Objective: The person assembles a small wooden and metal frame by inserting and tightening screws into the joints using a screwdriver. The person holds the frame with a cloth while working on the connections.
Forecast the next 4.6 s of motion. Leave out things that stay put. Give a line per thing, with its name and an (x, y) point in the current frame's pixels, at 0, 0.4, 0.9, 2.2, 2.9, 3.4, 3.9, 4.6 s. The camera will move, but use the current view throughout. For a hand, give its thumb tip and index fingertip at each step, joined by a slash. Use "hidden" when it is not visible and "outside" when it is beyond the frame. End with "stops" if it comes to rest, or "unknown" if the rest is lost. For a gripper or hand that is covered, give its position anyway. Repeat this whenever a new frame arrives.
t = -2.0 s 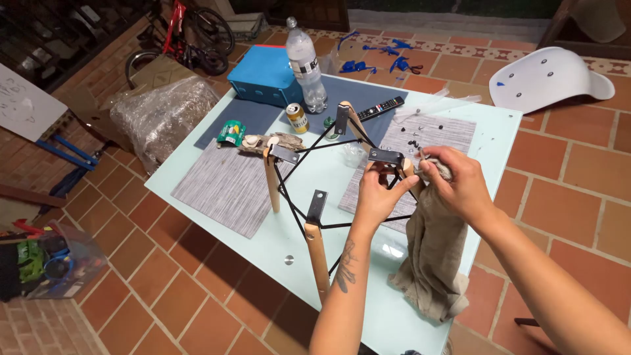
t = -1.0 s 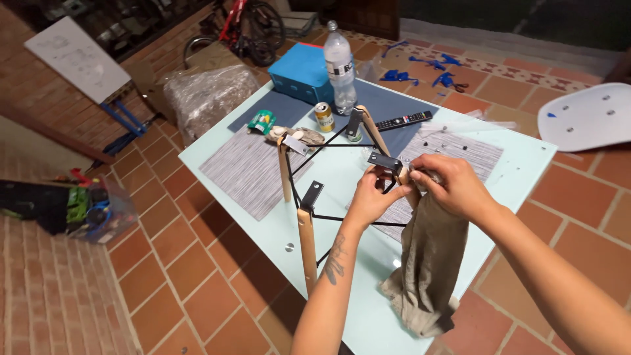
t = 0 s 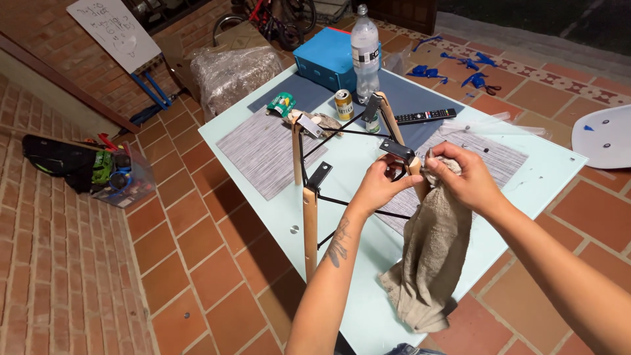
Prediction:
wooden and black metal chair frame: (349, 171) (349, 170) (349, 170) (348, 170) (344, 171) (343, 166) (344, 166) (353, 156)
beige cloth: (432, 248) (429, 246) (431, 248) (427, 247) (421, 247) (423, 241) (423, 241) (429, 224)
right hand: (427, 162)/(426, 157) (432, 158)/(431, 158) (428, 160)/(428, 156) (425, 161)/(428, 157) (422, 172)/(425, 167) (425, 157)/(428, 159) (431, 158)/(438, 162) (427, 158)/(431, 164)

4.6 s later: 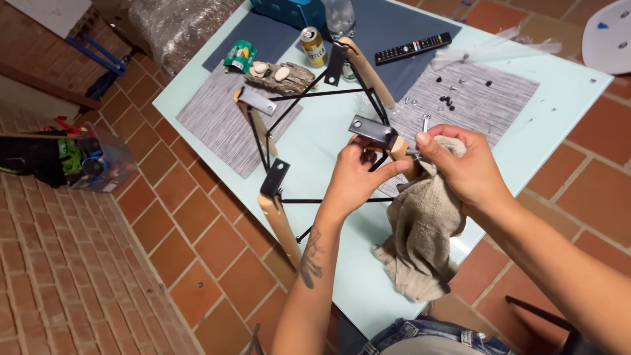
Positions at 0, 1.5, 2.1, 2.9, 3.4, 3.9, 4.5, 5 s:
beige cloth: (424, 219) (420, 209) (417, 211) (411, 210) (414, 213) (414, 217) (416, 220) (410, 221)
silver hex key: (425, 128) (438, 125) (443, 125) (435, 127) (441, 129) (433, 136) stops
right hand: (415, 136)/(420, 141) (429, 130)/(436, 153) (431, 128)/(439, 155) (426, 130)/(429, 159) (431, 136)/(436, 160) (428, 137)/(439, 156) (422, 133)/(442, 158) (428, 135)/(436, 157)

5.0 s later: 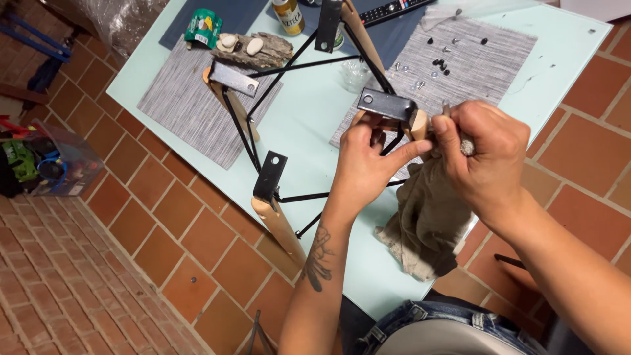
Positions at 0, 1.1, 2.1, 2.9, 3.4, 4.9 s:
wooden and black metal chair frame: (310, 130) (309, 132) (324, 124) (323, 122) (324, 121) (322, 127)
beige cloth: (426, 215) (446, 203) (578, 228) (496, 186) (485, 190) (477, 224)
silver hex key: (446, 110) (431, 121) (619, 180) (437, 127) (439, 126) (442, 130)
right hand: (441, 113)/(450, 138) (429, 128)/(436, 123) outside/(588, 194) (445, 125)/(450, 124) (445, 128)/(453, 129) (449, 125)/(453, 129)

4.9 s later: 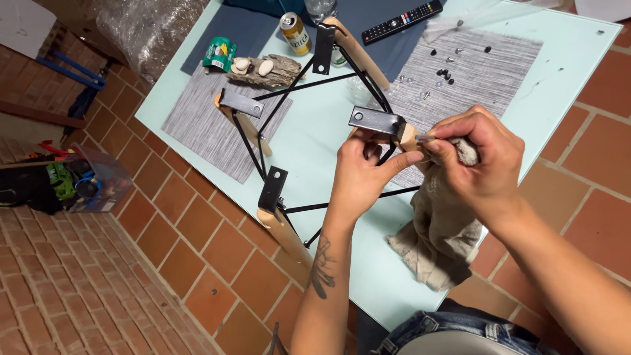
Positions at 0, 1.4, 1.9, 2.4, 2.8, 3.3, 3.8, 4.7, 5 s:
beige cloth: (439, 227) (431, 224) (438, 218) (474, 162) (458, 213) stops
silver hex key: (426, 139) (424, 118) (444, 116) (441, 117) (439, 118) (436, 120) (431, 131) (427, 121) (527, 144)
right hand: (431, 134)/(437, 137) (429, 128)/(439, 133) (431, 130)/(438, 127) outside (448, 79)/(451, 82) (442, 118)/(448, 118) (436, 109)/(443, 130) (426, 131)/(433, 134) (508, 153)/(507, 161)

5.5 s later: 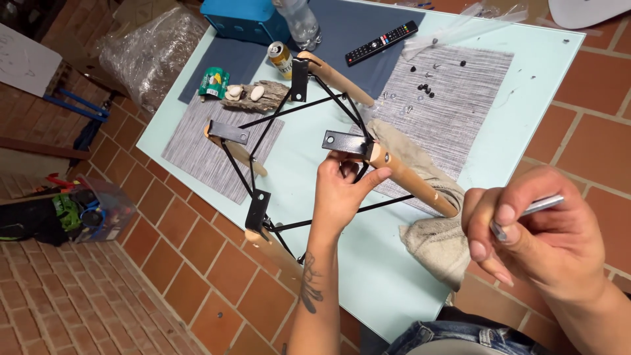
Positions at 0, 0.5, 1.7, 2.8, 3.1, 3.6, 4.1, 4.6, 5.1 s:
silver hex key: (527, 210) (538, 245) hidden (391, 150) stops
right hand: (502, 231)/(509, 225) (525, 255)/(537, 236) (431, 154)/(405, 165) (396, 165)/(406, 158) (392, 163)/(409, 160) (400, 157)/(416, 166) (395, 154)/(413, 163) (396, 156)/(413, 166) (402, 159)/(419, 162)

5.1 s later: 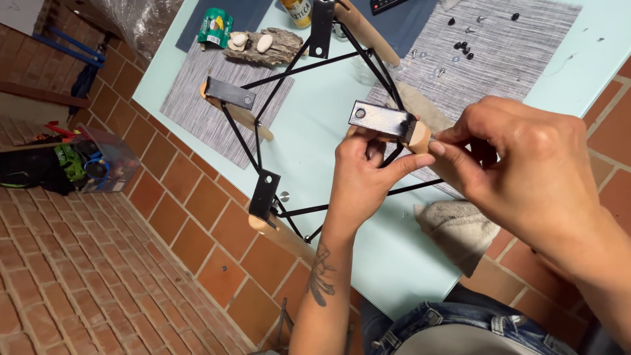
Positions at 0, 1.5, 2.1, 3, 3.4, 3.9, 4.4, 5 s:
wooden and black metal chair frame: (313, 135) (313, 137) (312, 141) (308, 146) (307, 147) (310, 143) (303, 148) (309, 136)
beige cloth: (456, 230) (456, 230) (456, 230) (456, 230) (463, 209) (524, 158) (449, 181) (441, 188)
silver hex key: (434, 141) (442, 142) (448, 150) (451, 142) (449, 140) (449, 140) hidden hidden
left hand: (428, 156)/(404, 134) (429, 150)/(402, 132) (431, 153)/(409, 126) (429, 136)/(405, 122) (435, 138)/(401, 118) (432, 132)/(401, 115) (430, 136)/(402, 122) (370, 119)/(384, 107)
right hand: (438, 143)/(460, 148) (453, 146)/(456, 140) (471, 164)/(446, 130) (457, 155)/(455, 158) (478, 174)/(482, 177) (559, 175)/(542, 165) (457, 130)/(455, 115) (420, 139)/(508, 116)

